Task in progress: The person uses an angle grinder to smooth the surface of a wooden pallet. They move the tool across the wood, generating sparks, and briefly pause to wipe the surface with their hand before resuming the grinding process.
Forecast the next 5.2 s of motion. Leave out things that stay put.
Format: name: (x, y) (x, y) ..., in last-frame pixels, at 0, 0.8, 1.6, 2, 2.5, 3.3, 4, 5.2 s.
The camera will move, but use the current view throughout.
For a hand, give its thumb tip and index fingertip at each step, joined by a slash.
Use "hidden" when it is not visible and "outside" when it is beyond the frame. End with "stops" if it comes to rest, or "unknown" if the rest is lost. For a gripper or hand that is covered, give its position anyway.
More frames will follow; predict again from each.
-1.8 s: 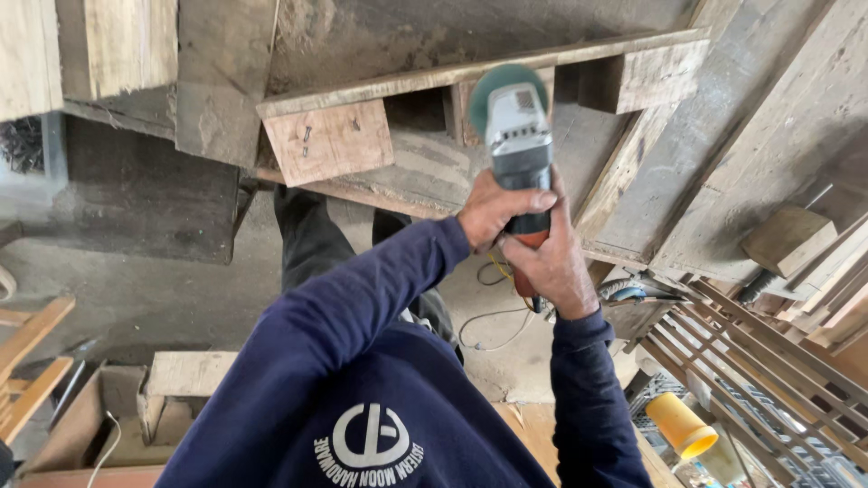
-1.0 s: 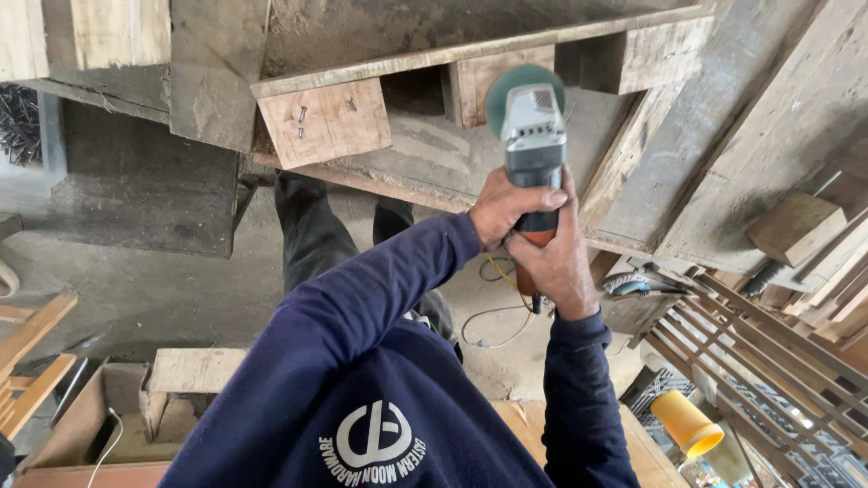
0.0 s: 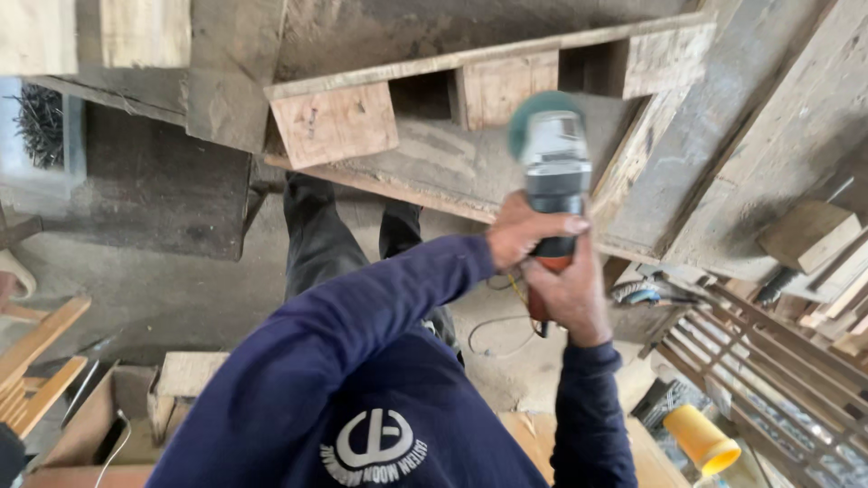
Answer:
angle grinder with green disc: (555, 194) (635, 210) (845, 209) (763, 220) (724, 170) (732, 170) (744, 170) (802, 203)
left hand: (578, 224)/(577, 206) (632, 229)/(624, 211) (669, 286)/(673, 209) (668, 273)/(645, 230) (695, 168)/(676, 166) (697, 177)/(682, 177) (711, 184)/(696, 173) (583, 133)/(596, 87)
right hand: (527, 258)/(581, 193) (591, 259)/(623, 206) (746, 228)/(735, 203) (691, 254)/(718, 211) (665, 209)/(685, 157) (674, 218)/(691, 161) (696, 202)/(694, 184) (629, 174)/(633, 152)

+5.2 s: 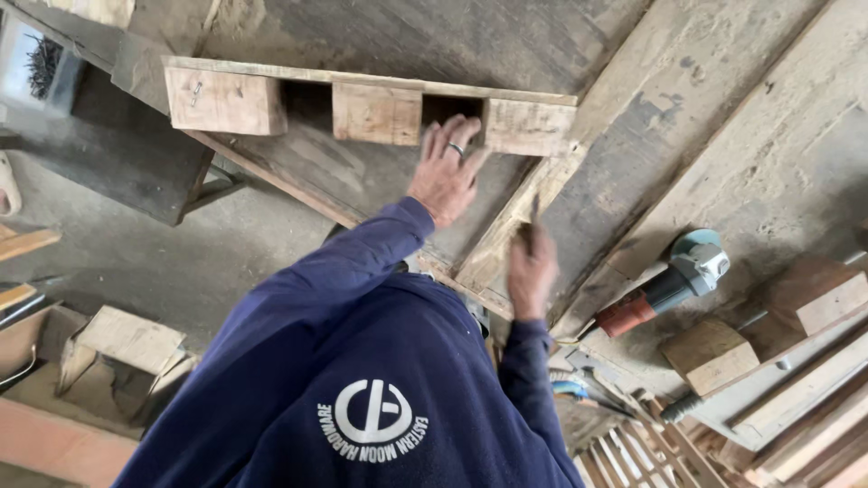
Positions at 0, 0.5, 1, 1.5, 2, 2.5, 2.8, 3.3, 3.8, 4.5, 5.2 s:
wooden pallet plank with three blocks: (377, 104) (368, 70) (463, 1) (439, 121) (413, 143) (417, 132) (437, 136) (452, 120) (467, 45) stops
left hand: (472, 180)/(484, 141) (399, 117)/(406, 48) outside (433, 210)/(428, 178) (345, 137)/(348, 99) (343, 161)/(336, 82) (334, 144)/(337, 87) (340, 140)/(340, 71) (335, 230)/(338, 224) (209, 217)/(197, 197) (132, 271)/(105, 236)
right hand: (519, 236)/(529, 217) (390, 139)/(421, 117) (420, 73)/(522, 2) (475, 168)/(460, 81) (464, 190)/(443, 112) (469, 183)/(454, 92) (482, 177)/(460, 91) (479, 167)/(459, 73) (358, 205)/(344, 155) (151, 220)/(182, 200) (93, 247)/(98, 211)

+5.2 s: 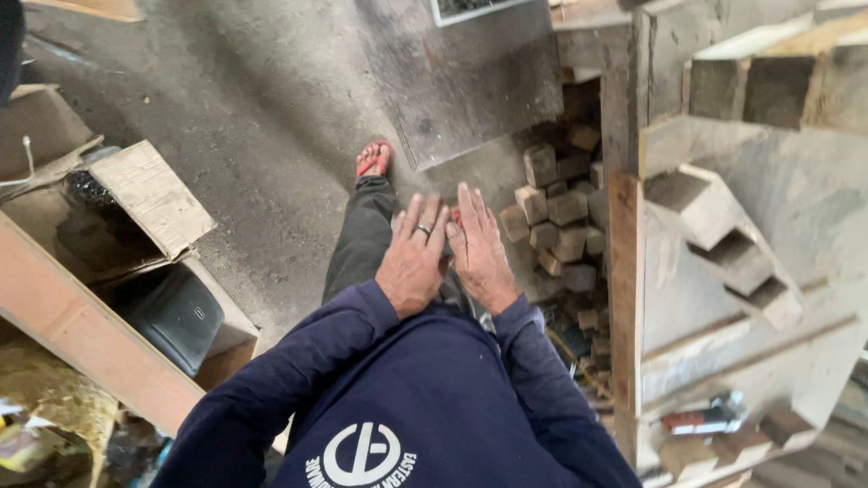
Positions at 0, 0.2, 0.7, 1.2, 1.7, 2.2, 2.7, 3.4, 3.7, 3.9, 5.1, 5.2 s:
angle grinder with green disc: (705, 419) (705, 419) (705, 419) (705, 419) (705, 419) (705, 419) (705, 419) (705, 419) (705, 419) (705, 419) (666, 403) (665, 401)
left hand: (445, 260)/(444, 211) (427, 233)/(438, 194) (448, 229)/(464, 193) (465, 222)/(460, 213) (481, 239)/(480, 227) (459, 239)/(460, 219) (465, 238)/(467, 222) (493, 325)/(492, 312) (509, 351)/(514, 337) (536, 332)/(551, 313) (688, 296)/(742, 263) (686, 289)/(739, 252)
right hand: (451, 229)/(465, 188) (441, 239)/(455, 191) (453, 237)/(468, 183) (465, 233)/(469, 182) (474, 252)/(482, 204) (460, 249)/(465, 207) (468, 251)/(480, 204) (493, 341)/(512, 310) (505, 365)/(533, 337) (513, 370)/(532, 345) (632, 383)/(633, 384) (631, 382)/(633, 384)

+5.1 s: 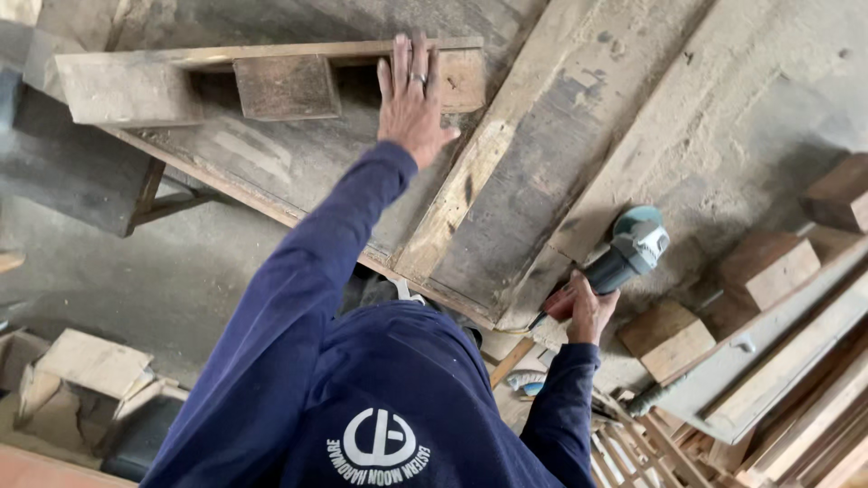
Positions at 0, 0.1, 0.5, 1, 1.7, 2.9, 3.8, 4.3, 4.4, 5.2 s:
angle grinder with green disc: (609, 270) (611, 267) (608, 275) (452, 280) (263, 165) (235, 141) (290, 75) (357, 90) (361, 91) (188, 101)
wooden pallet plank with three blocks: (285, 79) (285, 79) (280, 85) (270, 90) (251, 78) (262, 84) (278, 98) stops
left hand: (458, 132)/(433, 46) (453, 125)/(427, 39) (451, 117)/(450, 48) (361, 154)/(348, 77) (236, 150)/(168, 88) (240, 151)/(171, 79) (340, 229)/(323, 150) (376, 224)/(385, 182) (382, 223)/(388, 187) (272, 138)/(289, 131)
right hand: (580, 271)/(599, 270) (582, 270)/(601, 269) (591, 281)/(596, 279) (456, 300)/(464, 284) (317, 214)/(326, 198) (289, 190)/(308, 182) (326, 127)/(349, 120) (382, 132)/(398, 128) (381, 130)/(398, 125) (268, 192)/(286, 113)

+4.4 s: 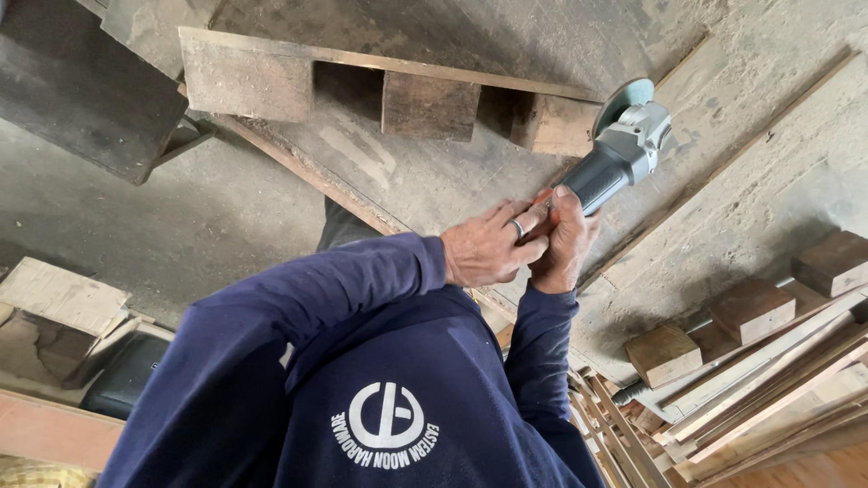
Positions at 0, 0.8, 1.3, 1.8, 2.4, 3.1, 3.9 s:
angle grinder with green disc: (597, 176) (429, 158) (507, 171) (449, 162) (529, 179) (565, 199) (598, 210)
left hand: (520, 267)/(543, 238) (456, 178)/(461, 165) (532, 193)/(535, 182) (483, 175)/(484, 168) (562, 201)/(557, 190) (599, 224)/(592, 218) (620, 239)/(613, 235)
right hand: (565, 191)/(571, 180) (428, 226)/(464, 145) (491, 229)/(537, 162) (452, 226)/(485, 151) (520, 233)/(560, 170) (554, 250)/(589, 205) (576, 253)/(617, 218)

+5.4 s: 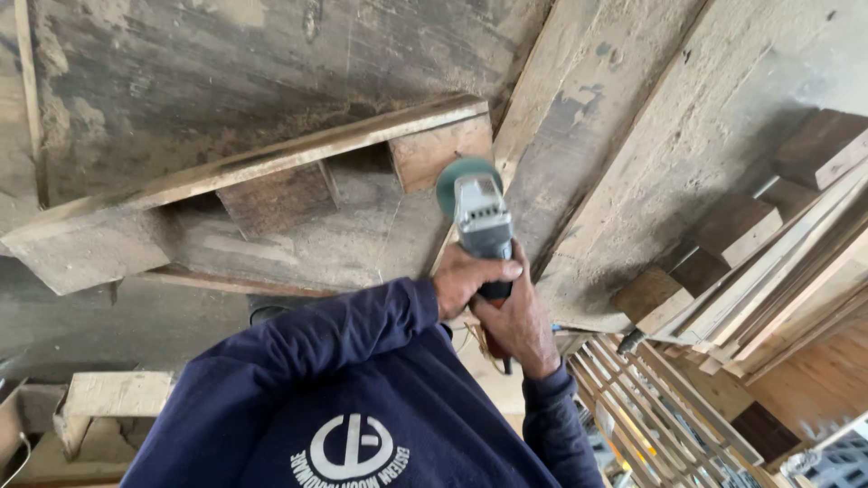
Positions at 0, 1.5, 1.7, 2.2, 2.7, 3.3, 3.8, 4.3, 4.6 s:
angle grinder with green disc: (487, 241) (487, 211) (514, 198) (449, 231) (437, 233) (465, 241) (496, 229) (486, 251) (484, 253)
left hand: (514, 258)/(516, 242) (517, 237)/(514, 218) (544, 222)/(543, 208) (482, 252)/(480, 229) (472, 256)/(467, 230) (496, 263)/(495, 241) (520, 263)/(518, 242) (518, 259)/(519, 243) (516, 265)/(515, 251)
right hand: (471, 288)/(520, 225) (480, 269)/(522, 200) (499, 249)/(548, 185) (453, 281)/(485, 209) (440, 287)/(475, 217) (461, 290)/(498, 222) (484, 283)/(533, 226) (476, 294)/(518, 232) (469, 299)/(510, 237)

